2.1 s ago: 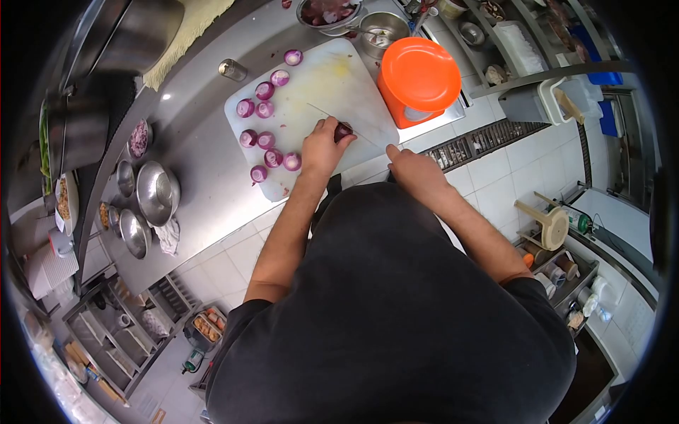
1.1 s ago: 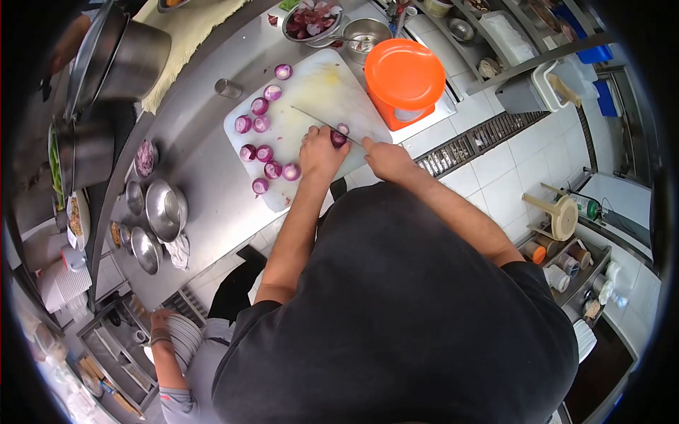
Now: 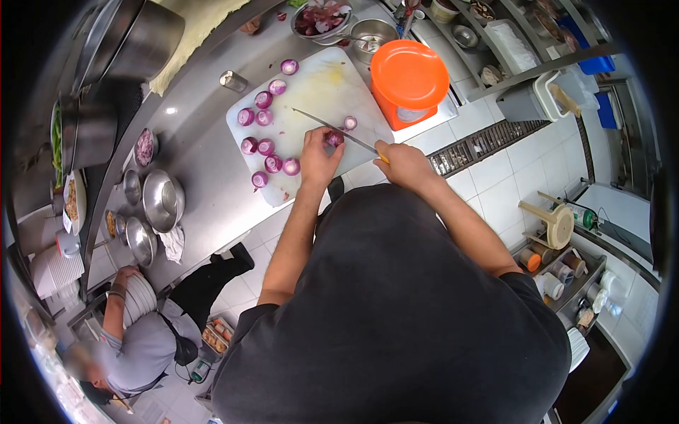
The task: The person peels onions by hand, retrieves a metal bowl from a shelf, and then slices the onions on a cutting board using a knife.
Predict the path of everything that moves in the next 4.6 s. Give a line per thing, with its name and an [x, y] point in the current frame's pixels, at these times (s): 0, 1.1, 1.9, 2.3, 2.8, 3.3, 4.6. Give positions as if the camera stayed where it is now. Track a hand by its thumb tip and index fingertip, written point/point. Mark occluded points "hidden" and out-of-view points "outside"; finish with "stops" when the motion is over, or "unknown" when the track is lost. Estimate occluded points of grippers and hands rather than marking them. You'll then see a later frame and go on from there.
chef's knife with orange handle: [346, 136] [339, 131] [342, 131] [343, 128] [343, 110] [342, 108] [350, 104]
red onion: [334, 139] [334, 138] [328, 131] [323, 129] [332, 132] [336, 133] [342, 128]
left hand: [341, 146]/[329, 131] [341, 145]/[329, 131] [327, 136]/[326, 122] [317, 132]/[324, 123] [319, 135]/[335, 129] [326, 136]/[343, 127] [336, 129]/[342, 118]
right hand: [378, 162]/[384, 153] [365, 155]/[368, 146] [366, 157]/[370, 148] [366, 152]/[373, 148] [354, 140]/[372, 135] [344, 144]/[373, 135] [350, 136]/[370, 135]

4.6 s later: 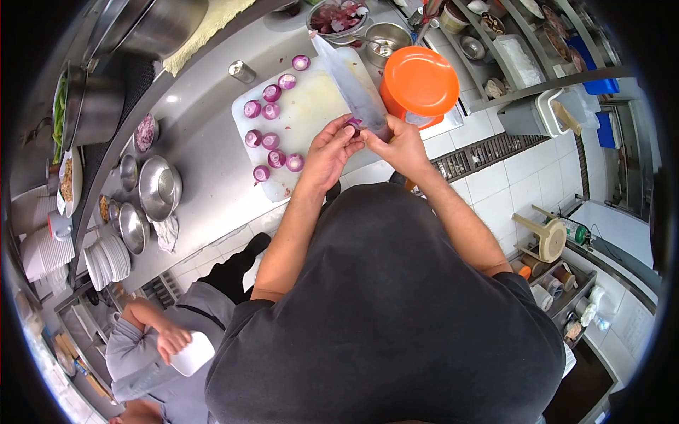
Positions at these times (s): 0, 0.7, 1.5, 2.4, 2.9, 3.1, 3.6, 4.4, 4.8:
chef's knife with orange handle: [363, 105] [364, 107] [368, 99] [349, 110] [351, 106] [350, 107] [351, 104] [349, 105] [356, 104]
red onion: [352, 127] [351, 136] [348, 125] [332, 125] [341, 130] [341, 131] [338, 126] [332, 125] [324, 122]
piece of onion skin: hidden hidden [362, 127] [348, 142] [358, 144] [357, 145] [360, 141] [359, 144] [365, 145]
left hand: [347, 128]/[353, 117] [340, 128]/[354, 127] [337, 115]/[345, 117] [313, 113]/[334, 112] [329, 119]/[342, 119] [327, 119]/[341, 121] [333, 132]/[339, 114] [331, 131]/[330, 113] [314, 127]/[321, 114]
right hand: [360, 136]/[380, 137] [364, 138]/[381, 144] [369, 134]/[386, 138] [356, 141]/[369, 137] [353, 136]/[370, 142] [351, 135]/[366, 142] [353, 133]/[367, 137] [352, 136]/[365, 139] [358, 136]/[373, 142]

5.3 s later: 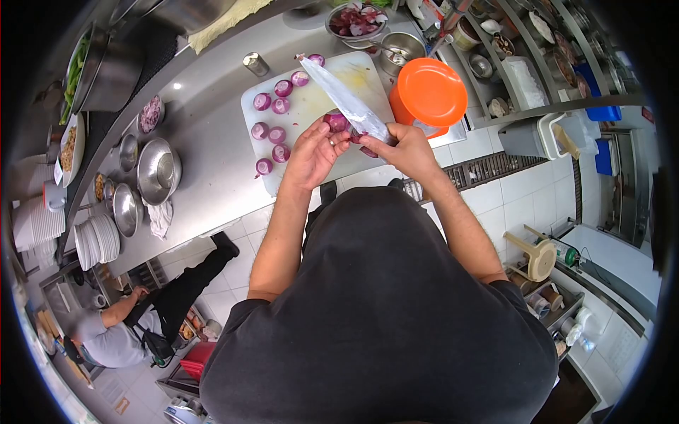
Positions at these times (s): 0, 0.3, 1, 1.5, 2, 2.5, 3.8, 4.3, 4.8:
chef's knife with orange handle: [359, 113] [361, 109] [361, 109] [364, 108] [362, 106] [364, 102] [351, 97] [345, 102] [321, 107]
red onion: [336, 122] [340, 122] [345, 123] [352, 131] [343, 120] [345, 116] [336, 114] [329, 119] [308, 128]
piece of onion skin: [368, 151] [368, 146] [369, 147] [374, 156] [367, 164] stops
left hand: [323, 125]/[337, 115] [328, 124]/[341, 113] [331, 124]/[346, 114] [346, 133]/[358, 119] [337, 121]/[345, 111] [332, 117]/[347, 108] [336, 118]/[338, 98] [328, 129]/[330, 101] [313, 132]/[310, 111]
right hand: [361, 144]/[376, 146] [362, 140]/[380, 144] [364, 140]/[383, 144] [364, 136]/[383, 144] [361, 132]/[384, 141] [362, 128]/[386, 139] [353, 123]/[369, 135] [345, 132]/[372, 134] [321, 132]/[352, 132]

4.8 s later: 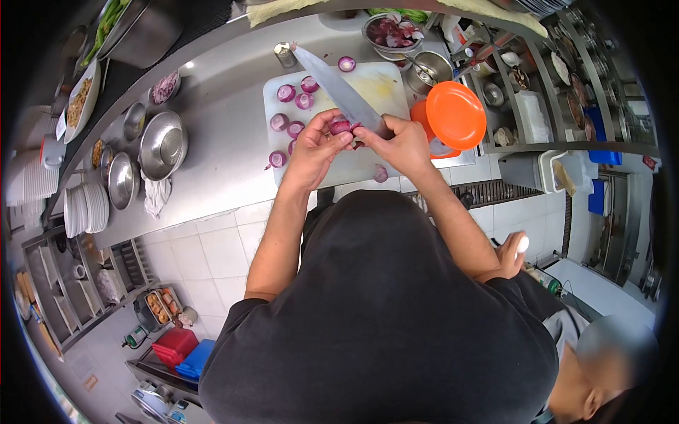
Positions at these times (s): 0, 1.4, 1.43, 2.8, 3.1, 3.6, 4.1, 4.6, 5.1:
chef's knife with orange handle: [358, 110] [373, 116] [375, 116] [401, 140] [406, 144] [406, 161] [386, 130] [387, 129] [388, 135]
red onion: [339, 128] [343, 126] [342, 126] [318, 120] stops
left hand: [346, 134]/[345, 112] [333, 128]/[341, 112] [332, 128]/[340, 112] [378, 156]/[361, 125] [389, 152]/[386, 123] [352, 138]/[348, 133] [343, 147]/[345, 140] [351, 147]/[349, 141] [357, 145]/[357, 138]
right hand: [354, 135]/[381, 141] [370, 129]/[380, 153] [371, 128]/[381, 153] [414, 167]/[418, 160] [419, 171]/[423, 166] [418, 187]/[422, 183] [397, 148]/[402, 131] [400, 158]/[408, 138] [381, 173]/[383, 168]

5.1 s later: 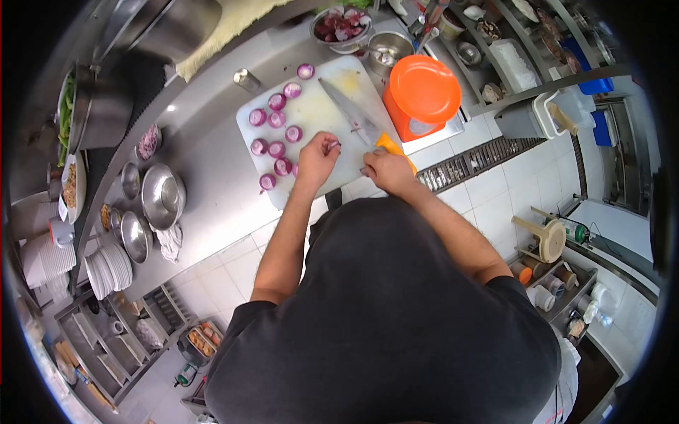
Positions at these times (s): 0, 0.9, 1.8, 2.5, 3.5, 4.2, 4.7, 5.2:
left hand: [336, 148]/[334, 141] [347, 33]/[347, 23] [542, 106]/[550, 90] [574, 53]/[575, 41] unknown
right hand: [367, 168]/[369, 163] [418, 76]/[419, 78] [585, 168]/[587, 162] [628, 115]/[629, 112] unknown

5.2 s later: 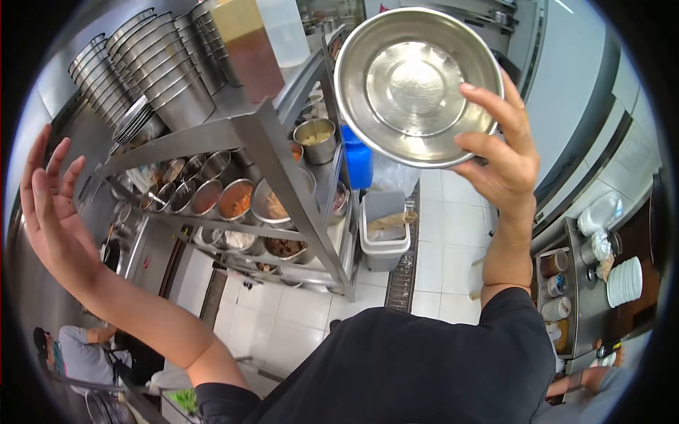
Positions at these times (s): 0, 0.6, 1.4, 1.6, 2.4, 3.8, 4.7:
deep steel bowl: [418, 88] [390, 252] outside outside outside stops
left hand: [38, 174]/[45, 136] [287, 325]/[279, 307] outside outside outside outside outside
right hand: [440, 161]/[464, 141] [427, 238]/[423, 219] outside outside outside outside outside

